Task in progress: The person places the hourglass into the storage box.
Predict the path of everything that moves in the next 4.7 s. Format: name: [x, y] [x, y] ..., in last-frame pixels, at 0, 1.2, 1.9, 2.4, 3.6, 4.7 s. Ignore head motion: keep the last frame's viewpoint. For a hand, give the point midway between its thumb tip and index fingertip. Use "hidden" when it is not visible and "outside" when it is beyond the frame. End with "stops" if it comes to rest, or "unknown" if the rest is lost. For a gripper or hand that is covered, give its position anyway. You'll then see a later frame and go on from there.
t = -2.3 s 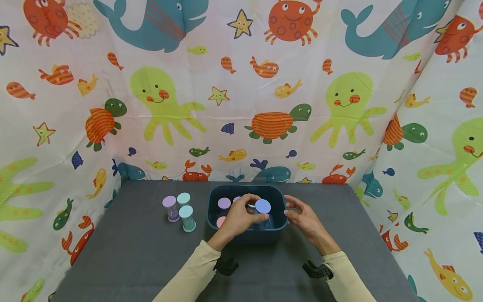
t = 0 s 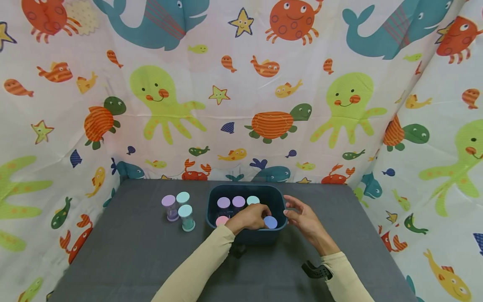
left hand: [271, 222] [261, 212] [221, 197] [188, 192] [172, 199] [175, 200]

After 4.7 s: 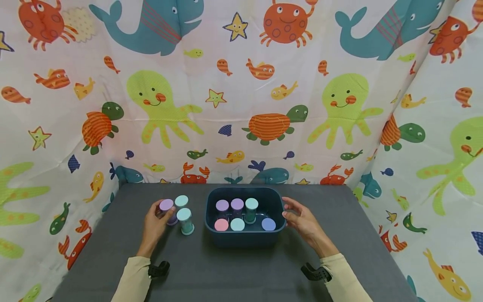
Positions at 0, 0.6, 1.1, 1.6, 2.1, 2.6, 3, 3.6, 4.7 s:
purple hourglass: [169, 212] [163, 210] [162, 199] [174, 190] [200, 190] [226, 196] [240, 201] [251, 210] [255, 220]
left hand: [173, 204] [165, 200] [164, 189] [177, 181] [205, 178] [233, 185] [246, 192] [258, 201] [260, 221]

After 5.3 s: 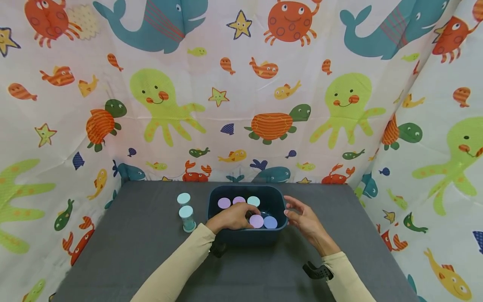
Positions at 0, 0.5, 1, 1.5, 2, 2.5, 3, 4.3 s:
left hand: [259, 222] [257, 222] [257, 222] [258, 220] [249, 209] [226, 203] [199, 203] [190, 212]

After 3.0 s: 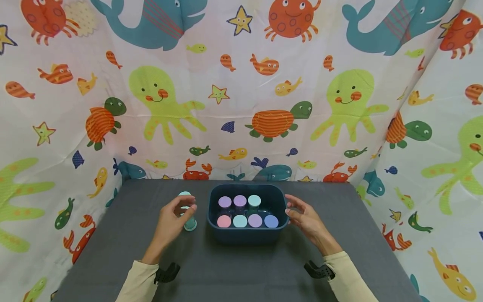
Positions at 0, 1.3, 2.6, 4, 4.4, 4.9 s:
mint green hourglass: [189, 218] [188, 218] [180, 222] [199, 189] [221, 186] [243, 189]
left hand: [199, 202] [190, 211] [184, 212] [202, 178] [225, 175] [250, 180]

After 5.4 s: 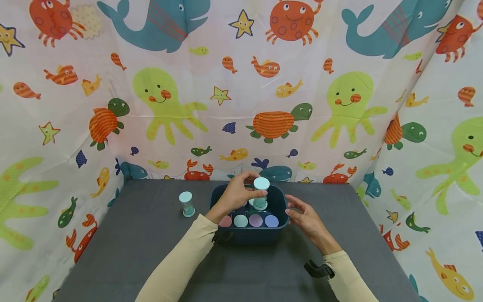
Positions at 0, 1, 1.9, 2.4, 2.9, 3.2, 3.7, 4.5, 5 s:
mint green hourglass: [260, 194] [271, 197] [267, 204] stops
left hand: [265, 186] [275, 191] [272, 197] [270, 199] [270, 201] [270, 200] [268, 194] [249, 189] [223, 183]

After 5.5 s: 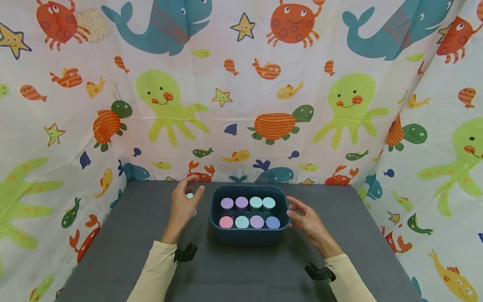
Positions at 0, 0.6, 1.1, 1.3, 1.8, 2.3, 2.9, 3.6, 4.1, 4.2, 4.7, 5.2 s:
mint green hourglass: [191, 203] [191, 203] [191, 203] [191, 203] [188, 205] [187, 206] [186, 199] [205, 191] [230, 188] [235, 188] [251, 192] [261, 198]
left hand: [204, 181] [184, 186] [187, 192] [190, 195] [192, 197] [190, 198] [189, 190] [208, 180] [233, 178] [237, 179] [253, 182] [265, 188]

